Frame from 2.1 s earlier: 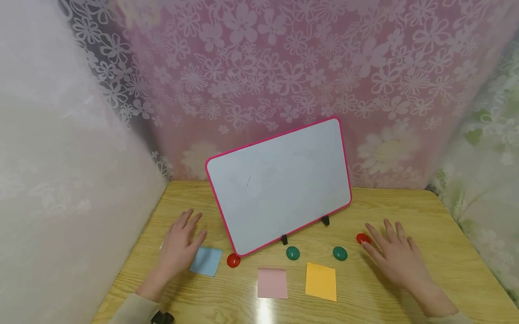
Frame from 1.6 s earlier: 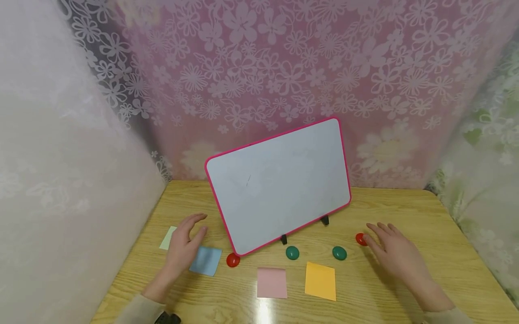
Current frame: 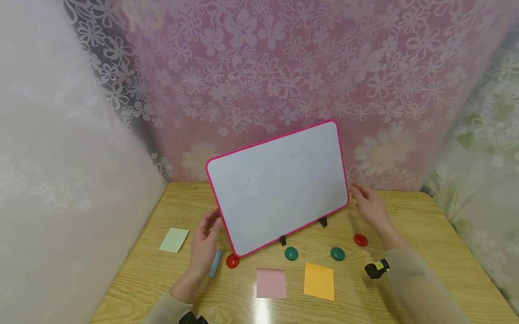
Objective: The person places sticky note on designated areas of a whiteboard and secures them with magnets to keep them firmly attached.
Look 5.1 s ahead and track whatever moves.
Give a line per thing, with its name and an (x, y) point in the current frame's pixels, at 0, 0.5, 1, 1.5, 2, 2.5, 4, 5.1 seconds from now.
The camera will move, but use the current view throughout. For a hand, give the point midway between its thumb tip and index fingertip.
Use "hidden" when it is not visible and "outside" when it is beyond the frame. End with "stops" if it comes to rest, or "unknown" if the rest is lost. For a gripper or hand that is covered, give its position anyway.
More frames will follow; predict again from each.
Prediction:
left hand: (226, 214) (227, 214) (230, 215) (231, 216) (233, 219) (232, 220) (233, 214) (226, 202)
right hand: (357, 184) (355, 174) (353, 170) (352, 171) (352, 172) (351, 172) (353, 177) (356, 184)

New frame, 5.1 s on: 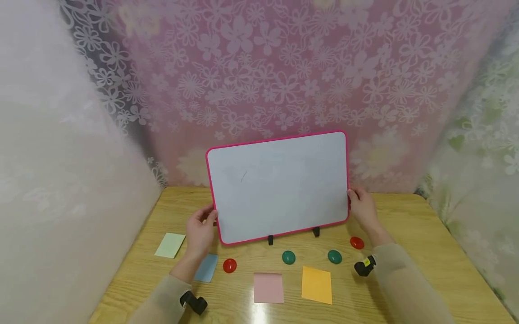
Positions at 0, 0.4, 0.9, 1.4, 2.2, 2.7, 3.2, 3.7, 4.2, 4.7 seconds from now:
left hand: (222, 207) (219, 205) (220, 201) (219, 197) (218, 193) (218, 193) (217, 194) (214, 203) (209, 213) (194, 215)
right hand: (353, 189) (353, 194) (353, 195) (353, 195) (352, 199) (352, 199) (352, 198) (352, 199) (351, 203) (352, 210)

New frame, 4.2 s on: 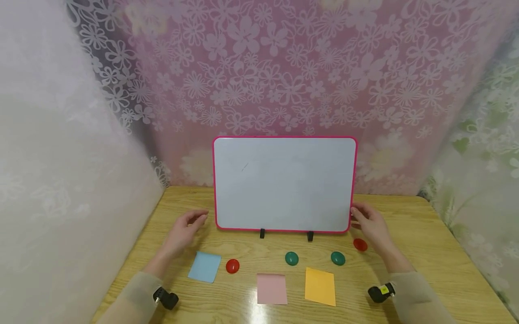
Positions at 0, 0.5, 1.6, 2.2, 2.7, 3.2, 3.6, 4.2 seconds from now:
left hand: (212, 213) (197, 216) (189, 234) (187, 236) (190, 240) stops
right hand: (355, 205) (356, 212) (364, 236) (363, 242) stops

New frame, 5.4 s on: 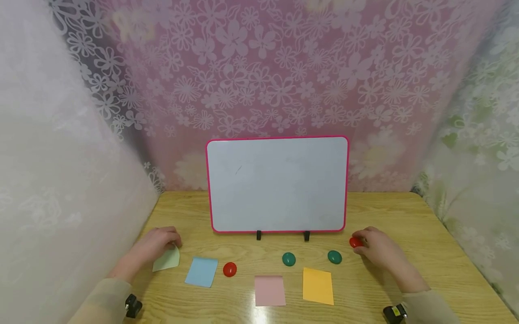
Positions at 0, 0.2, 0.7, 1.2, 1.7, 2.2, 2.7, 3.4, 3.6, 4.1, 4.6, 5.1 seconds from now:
light green sticky note: (167, 258) (166, 259) (165, 260) (166, 260) (167, 259) (169, 256) (172, 250) (181, 242) (185, 240) (193, 237) (202, 233) (210, 231)
round red magnet: (356, 242) (357, 243) (356, 243) (356, 243) (356, 243) (356, 243) (356, 242) (359, 241) (359, 241) (356, 238) (352, 235) (348, 232)
left hand: (184, 246) (182, 244) (179, 245) (178, 245) (177, 244) (176, 240) (175, 236) (181, 229) (184, 227) (190, 225) (199, 223) (207, 220)
right hand: (358, 243) (359, 243) (359, 243) (359, 244) (358, 243) (358, 243) (357, 243) (359, 242) (359, 242) (356, 239) (353, 236) (350, 233)

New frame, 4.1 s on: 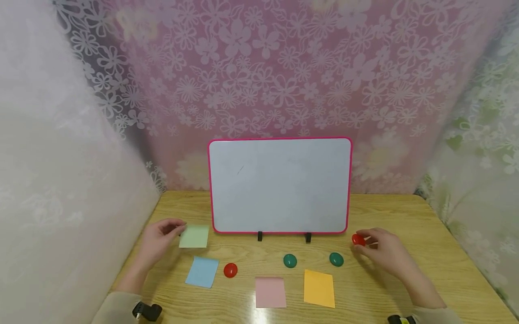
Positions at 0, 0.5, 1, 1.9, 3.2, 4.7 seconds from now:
light green sticky note: (194, 237) (203, 233) (211, 232) (222, 224) (232, 215) (239, 199)
round red magnet: (358, 240) (354, 237) (350, 235) (339, 231) (317, 226) (294, 210)
left hand: (191, 225) (200, 223) (208, 220) (218, 215) (229, 205) (236, 188)
right hand: (358, 241) (355, 239) (352, 236) (341, 232) (319, 228) (297, 212)

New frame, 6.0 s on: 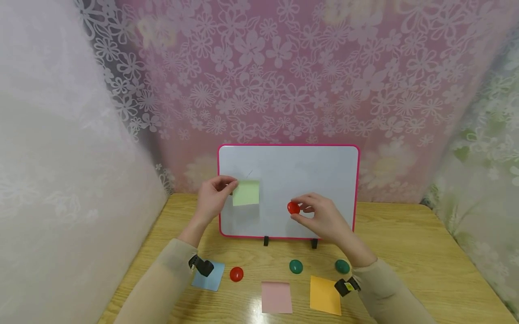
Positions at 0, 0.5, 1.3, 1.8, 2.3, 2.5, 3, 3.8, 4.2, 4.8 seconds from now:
light green sticky note: (246, 193) (247, 189) (244, 179) (242, 171) (240, 169) (239, 168) (236, 167) stops
round red magnet: (294, 208) (287, 203) (274, 190) (260, 176) (252, 163) (250, 162) (244, 159) (243, 157) stops
left hand: (243, 183) (244, 178) (242, 169) (240, 160) (238, 157) (238, 156) stops
right hand: (297, 211) (290, 207) (277, 192) (264, 177) (255, 165) (253, 163) (248, 161) (247, 157) stops

